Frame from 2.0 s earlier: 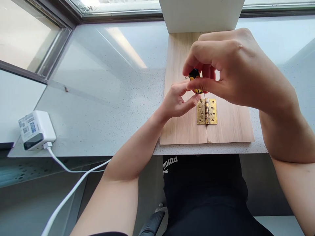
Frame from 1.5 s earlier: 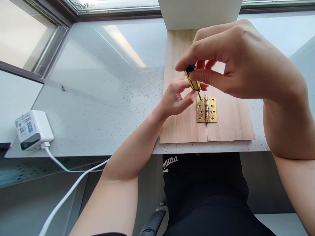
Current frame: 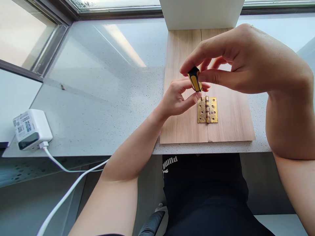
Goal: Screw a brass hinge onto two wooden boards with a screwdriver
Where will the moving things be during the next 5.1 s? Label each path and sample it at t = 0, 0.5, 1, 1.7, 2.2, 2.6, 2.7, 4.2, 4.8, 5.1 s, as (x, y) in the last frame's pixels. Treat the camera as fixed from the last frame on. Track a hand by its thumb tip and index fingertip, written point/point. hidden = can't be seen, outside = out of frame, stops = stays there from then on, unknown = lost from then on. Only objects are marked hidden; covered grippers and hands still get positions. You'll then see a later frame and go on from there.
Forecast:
left hand: (202, 95)/(211, 91) (202, 95)/(203, 93) (203, 97)/(204, 94) (202, 101)/(201, 94) (206, 101)/(204, 96) (201, 95)/(194, 95) (201, 97)/(195, 93) (203, 99)/(197, 98) (206, 104)/(206, 97) (206, 103)/(206, 97)
right hand: (195, 75)/(179, 78) (191, 77)/(189, 74) (196, 77)/(179, 76) (176, 87)/(192, 77) (195, 81)/(178, 83) (188, 84)/(189, 78) (184, 85)/(188, 75) (185, 90)/(195, 81) (193, 80)/(178, 82) (193, 81)/(181, 85)

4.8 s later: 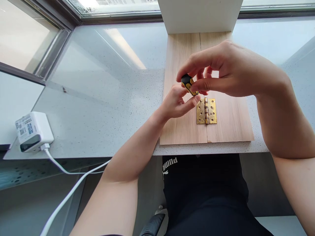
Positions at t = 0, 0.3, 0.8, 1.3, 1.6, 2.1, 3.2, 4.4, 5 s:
black and yellow screwdriver: (190, 86) (190, 86) (193, 80) (213, 63) (212, 67) (212, 68) (211, 68) (208, 76) (203, 82)
small metal screw: hidden hidden hidden (181, 87) (182, 87) (182, 87) (199, 107) stops
left hand: (204, 105)/(204, 98) (204, 105)/(204, 99) (184, 75)/(183, 72) (181, 91)/(181, 89) (181, 90)/(182, 91) (186, 88)/(182, 90) (200, 109)/(197, 108) (198, 109)/(202, 101) (198, 109)/(202, 101)
right hand: (190, 83)/(176, 85) (191, 84)/(179, 88) (191, 80)/(179, 79) (213, 62)/(206, 55) (211, 65)/(209, 60) (210, 70)/(208, 62) (211, 69)/(212, 62) (207, 75)/(196, 62) (211, 76)/(197, 73)

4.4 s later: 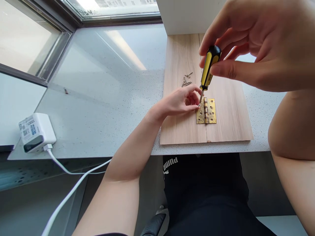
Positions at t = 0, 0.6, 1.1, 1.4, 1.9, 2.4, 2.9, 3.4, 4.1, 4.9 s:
black and yellow screwdriver: (208, 72) (203, 78) (203, 78) (204, 77) (202, 77) (200, 76) (204, 73) (203, 79) stops
left hand: (199, 108)/(202, 99) (199, 107)/(202, 100) (199, 107)/(201, 101) (198, 107)/(203, 100) (199, 107)/(204, 100) (200, 102)/(202, 91) (204, 93)/(200, 92) (206, 95)/(199, 94) (205, 97)/(203, 95) (206, 97)/(204, 99)
right hand: (207, 71)/(196, 58) (211, 72)/(197, 69) (211, 73)/(194, 76) (213, 69)/(193, 69) (207, 74)/(190, 74) (198, 78)/(201, 76) (196, 75)/(192, 64) (193, 70)/(203, 68) (185, 69)/(198, 69) (183, 66)/(194, 63)

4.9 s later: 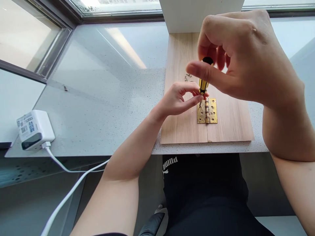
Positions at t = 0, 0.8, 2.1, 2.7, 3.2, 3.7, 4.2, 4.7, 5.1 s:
small metal screw: (200, 106) (200, 106) (202, 107) (199, 108) (199, 107) (200, 107) (200, 107) (207, 106) (199, 108)
left hand: (208, 98)/(205, 101) (207, 102)/(205, 103) (207, 104)/(209, 104) (205, 103)/(210, 102) (204, 103)/(209, 103) (204, 104)/(207, 106) (205, 103)/(210, 89) (206, 93)/(207, 87) (206, 97)/(207, 92)
right hand: (187, 68)/(198, 65) (196, 73)/(190, 64) (182, 75)/(213, 77) (200, 72)/(205, 72) (204, 74)/(194, 75) (188, 76)/(198, 74) (203, 73)/(212, 73) (197, 74)/(198, 71) (197, 76)/(212, 76)

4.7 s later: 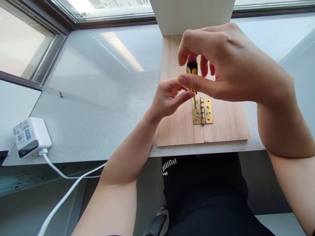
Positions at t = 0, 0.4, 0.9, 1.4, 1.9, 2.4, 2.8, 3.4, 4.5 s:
black and yellow screwdriver: (193, 79) (192, 83) (190, 84) (192, 84) (187, 83) (187, 83) (186, 85) (191, 78) (186, 81)
small metal screw: (195, 108) (187, 110) (188, 110) (189, 109) (182, 111) (188, 109) (183, 110) (196, 107) (193, 109)
left hand: (195, 94)/(198, 88) (196, 99)/(198, 93) (195, 99)/(199, 97) (197, 97)/(201, 95) (192, 97)/(199, 96) (195, 97)/(199, 97) (196, 100)/(198, 97) (199, 97)/(203, 96) (196, 97)/(198, 97)
right hand: (183, 77)/(184, 73) (183, 79)/(196, 78) (187, 81)/(180, 82) (170, 75)/(200, 71) (186, 82)/(168, 77) (166, 79)/(187, 78) (183, 86)/(169, 80) (180, 80)/(187, 75) (181, 78)/(179, 64)

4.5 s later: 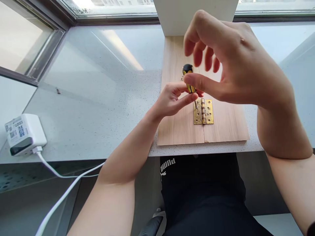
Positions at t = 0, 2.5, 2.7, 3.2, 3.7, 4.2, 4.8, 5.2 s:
black and yellow screwdriver: (190, 82) (191, 81) (191, 79) (191, 83) (192, 83) (195, 84) (196, 84) (193, 83)
small metal screw: (196, 108) (205, 106) (204, 107) (202, 108) (200, 108) stops
left hand: (199, 97)/(200, 97) (206, 90)/(187, 84) (204, 89)/(185, 86) (196, 94)/(194, 88) (203, 90)/(189, 85) (204, 95)/(191, 86) (201, 94)/(193, 88) (203, 87)/(189, 85)
right hand: (186, 78)/(184, 65) (180, 80)/(179, 89) (179, 71)/(178, 85) (175, 67)/(176, 80) (184, 69)/(189, 84) (181, 75)/(191, 86) (178, 75)/(188, 85) (172, 73)/(178, 84)

